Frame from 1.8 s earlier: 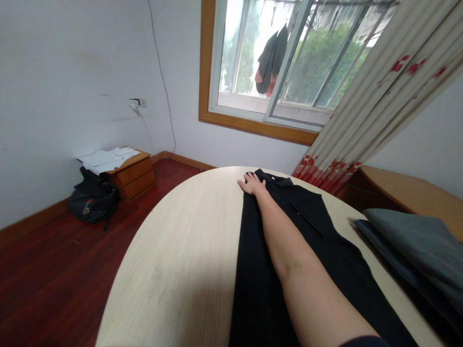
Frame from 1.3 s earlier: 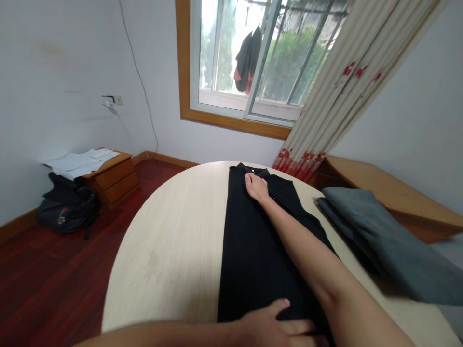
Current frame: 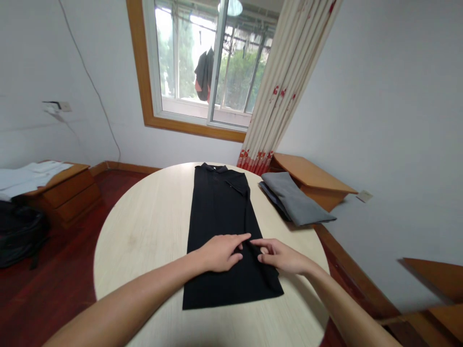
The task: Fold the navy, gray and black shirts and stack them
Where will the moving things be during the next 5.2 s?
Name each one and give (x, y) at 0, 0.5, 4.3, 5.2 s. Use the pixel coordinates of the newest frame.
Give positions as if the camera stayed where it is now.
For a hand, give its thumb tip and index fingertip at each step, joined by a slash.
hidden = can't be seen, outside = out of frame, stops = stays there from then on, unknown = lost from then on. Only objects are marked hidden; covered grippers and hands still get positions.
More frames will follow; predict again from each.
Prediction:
black polo shirt: (226, 222) (226, 223) (216, 217) (222, 217)
left hand: (241, 256)/(251, 235) (255, 271)/(254, 270) (236, 278)/(230, 282) (214, 220)/(215, 212)
right hand: (256, 260)/(247, 248) (247, 189)/(246, 186) (218, 186)/(224, 181) (223, 184)/(223, 181)

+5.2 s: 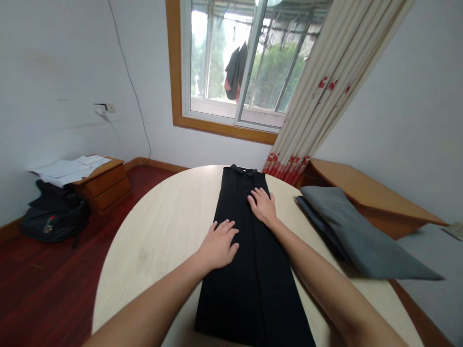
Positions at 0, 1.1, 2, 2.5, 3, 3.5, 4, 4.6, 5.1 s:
black polo shirt: (247, 241) (248, 244) (248, 238) (246, 239) (250, 275) (247, 276) (243, 271) (242, 267) (247, 237)
left hand: (237, 244)/(239, 232) (214, 237)/(226, 231) (221, 218)/(217, 222) (214, 253)/(212, 227) (219, 268)/(210, 259) (225, 229)/(221, 214) (226, 222)/(220, 208) (215, 221)/(210, 207) (219, 221)/(220, 210)
right hand: (250, 196)/(250, 191) (278, 243)/(266, 232) (285, 230)/(283, 236) (282, 257)/(283, 253) (302, 291)/(286, 277) (281, 250)/(276, 242) (272, 237)/(269, 227) (276, 235)/(277, 222) (282, 234)/(280, 226)

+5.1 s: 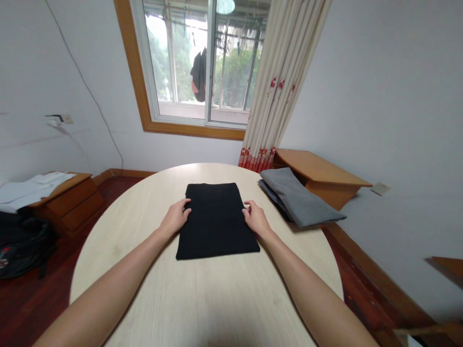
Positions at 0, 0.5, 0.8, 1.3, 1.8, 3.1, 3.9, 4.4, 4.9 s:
black polo shirt: (216, 221) (216, 219) (218, 222) (217, 220) (219, 221) (224, 266) stops
left hand: (190, 212)/(190, 203) (188, 248)/(192, 233) (184, 259)/(190, 249) (218, 238)/(218, 223) (193, 217)/(195, 210) (185, 214)/(172, 216) (215, 237)/(213, 220) (197, 218)/(196, 207) (168, 255)/(198, 236)
right hand: (243, 212)/(242, 207) (246, 235)/(243, 224) (255, 248)/(259, 245) (217, 232)/(216, 216) (242, 218)/(244, 209) (241, 214)/(237, 205) (217, 233)/(214, 216) (234, 218)/(236, 207) (258, 248)/(242, 218)

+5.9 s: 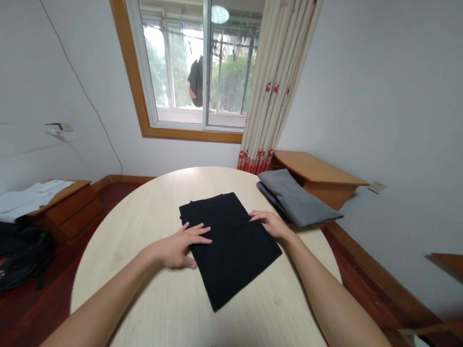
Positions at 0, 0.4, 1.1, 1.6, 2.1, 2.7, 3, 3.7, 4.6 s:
black polo shirt: (230, 242) (232, 237) (213, 214) (214, 218) (213, 219) (216, 226) (215, 227) (216, 226) (217, 223)
left hand: (192, 264)/(213, 243) (209, 255)/(220, 254) (190, 226)/(185, 211) (185, 234)/(180, 223) (186, 242)/(173, 240) (192, 219)/(183, 227) (196, 218)/(186, 224) (190, 212)/(183, 206) (196, 210)/(195, 200)
right hand: (250, 225)/(249, 225) (254, 226)/(252, 227) (241, 222)/(251, 226) (246, 226)/(254, 226) (244, 231)/(253, 233) (244, 219)/(248, 226) (238, 219)/(245, 226) (240, 216)/(243, 211) (237, 208)/(238, 197)

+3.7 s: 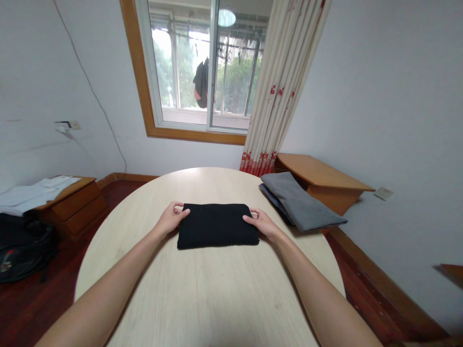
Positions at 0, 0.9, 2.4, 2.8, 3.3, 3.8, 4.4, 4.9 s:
black polo shirt: (217, 226) (218, 223) (223, 236) (225, 263) (225, 267) (280, 239) (283, 186) (291, 188)
left hand: (192, 211)/(185, 205) (198, 209)/(197, 200) (206, 222)/(205, 216) (198, 263)/(185, 264) (207, 224)/(200, 221) (257, 215)/(258, 203) (265, 182)/(261, 189) (223, 224)/(221, 226)
right hand: (242, 216)/(245, 211) (239, 209)/(240, 198) (245, 212)/(248, 210) (243, 220)/(255, 239) (226, 226)/(234, 222) (287, 203)/(294, 195) (292, 190)/(293, 192) (259, 198)/(260, 197)

